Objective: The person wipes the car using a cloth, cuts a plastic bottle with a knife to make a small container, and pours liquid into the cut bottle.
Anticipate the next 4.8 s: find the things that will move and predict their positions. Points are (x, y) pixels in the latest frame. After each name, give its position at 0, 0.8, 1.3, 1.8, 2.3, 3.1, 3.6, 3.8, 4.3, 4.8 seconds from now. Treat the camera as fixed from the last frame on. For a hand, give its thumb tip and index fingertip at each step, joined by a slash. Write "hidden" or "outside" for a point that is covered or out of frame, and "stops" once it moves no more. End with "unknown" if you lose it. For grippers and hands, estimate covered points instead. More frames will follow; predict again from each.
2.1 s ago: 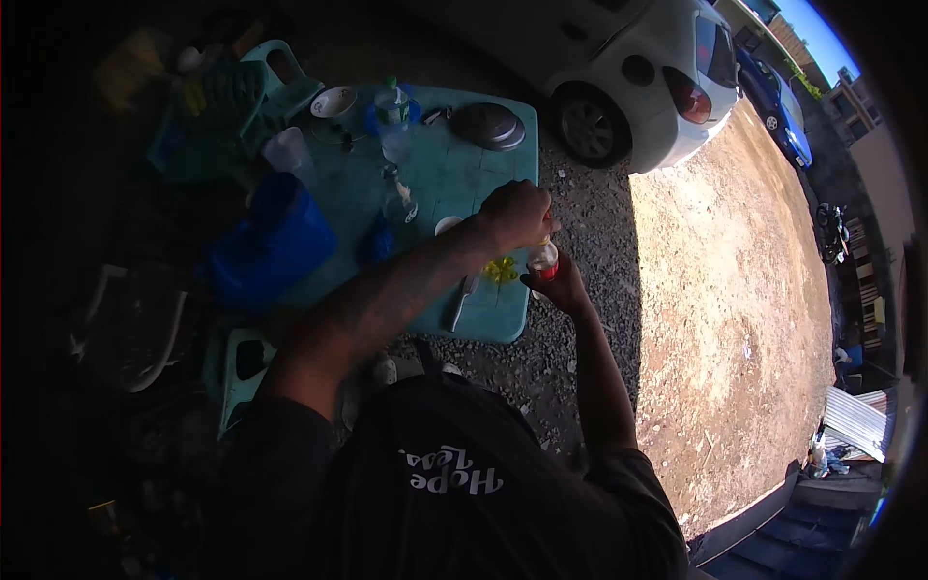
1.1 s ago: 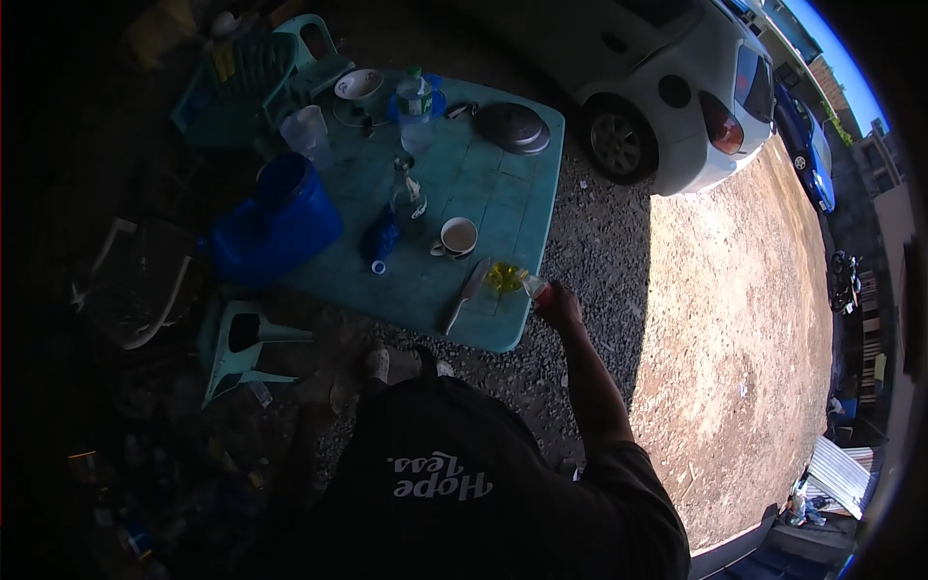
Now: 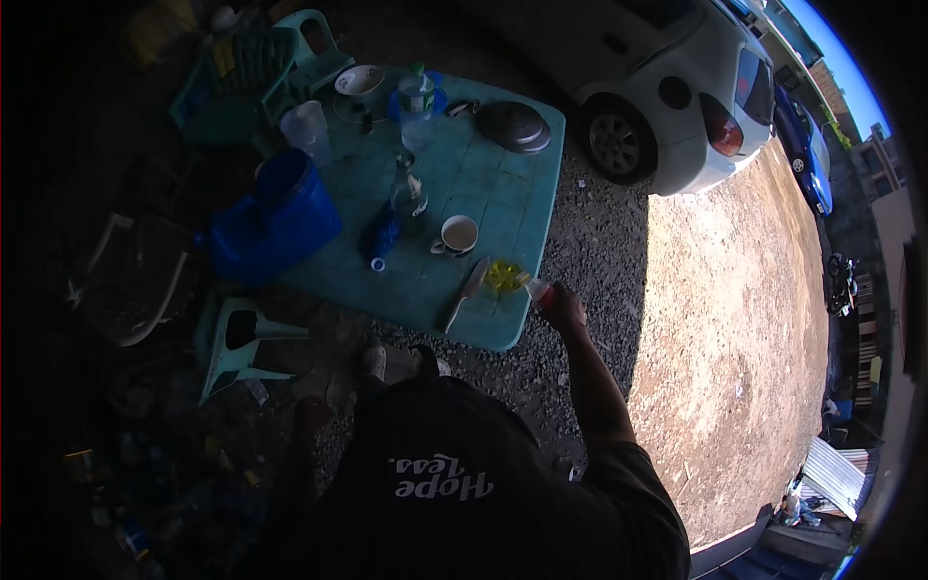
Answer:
small clear bottle with red label: (538, 291) (520, 296) (312, 365) (153, 507) (134, 507) (112, 521) (103, 496) (97, 489) (95, 491) (104, 497)
red bottle cap: hidden hidden (259, 359) (119, 512) (114, 528) hidden hidden hidden (90, 488) (96, 500)
left hand: (329, 409)/(323, 405) (354, 369)/(350, 363) (271, 366)/(263, 343) (127, 520)/(115, 503) (121, 533)/(107, 520) unknown
right hand: (542, 307)/(554, 291) (512, 315)/(524, 290) (314, 395)/(305, 363) (174, 518)/(162, 508) (148, 519)/(140, 510) (122, 527)/(123, 534) (124, 517)/(129, 527) (119, 524)/(124, 533) (100, 497)/(96, 493) (110, 493)/(104, 484)

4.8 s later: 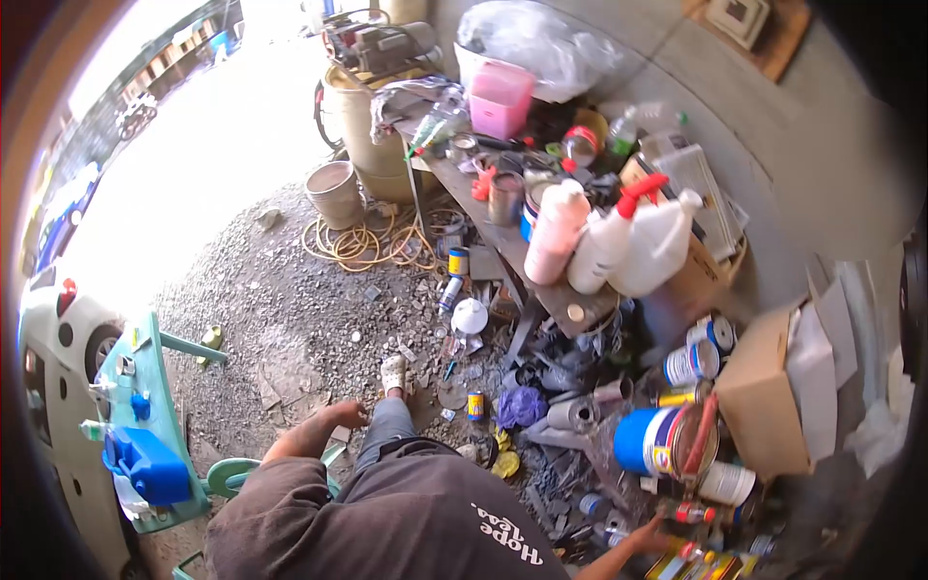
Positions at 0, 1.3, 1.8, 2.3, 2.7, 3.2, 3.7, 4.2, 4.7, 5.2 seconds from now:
yellow cut-bottle container: (128, 339) (128, 339) (128, 339) (128, 339) (128, 339) (129, 336) (132, 346) (88, 376) (96, 424) (88, 431)
thin dark stick-like tool: hidden hidden hidden hidden (168, 171) (103, 257) (121, 264) (100, 295) (80, 349) (68, 404)
left hand: (370, 425)/(367, 415) (297, 367)/(301, 373) unknown
right hand: (658, 513)/(666, 528) (365, 63)/(361, 65) unknown

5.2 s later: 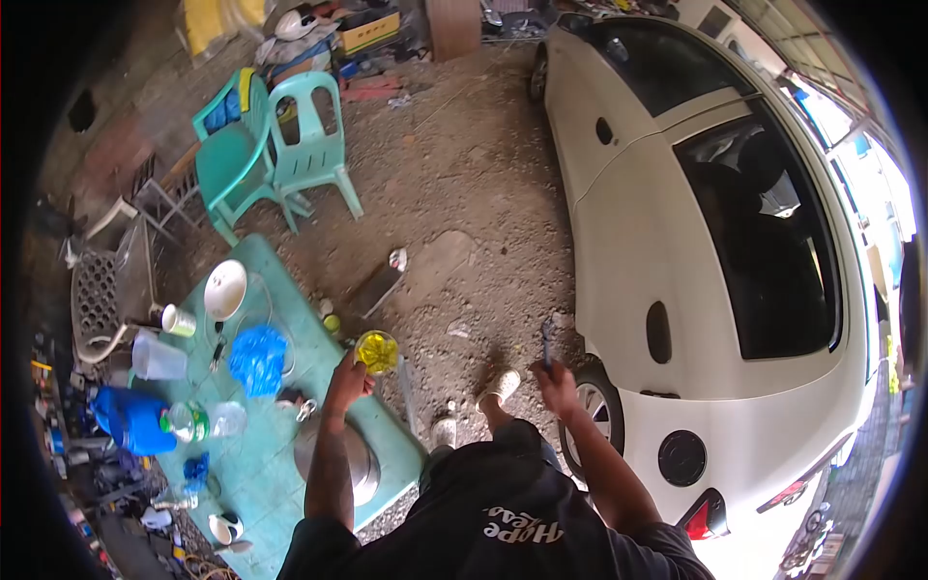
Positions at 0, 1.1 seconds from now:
yellow cut-bottle container: (376, 352) (597, 173)
thin dark stick-like tool: (548, 348) (614, 161)
left hand: (361, 363)/(366, 353) (594, 164)/(589, 162)
right hand: (537, 370)/(537, 369) (618, 169)/(622, 169)

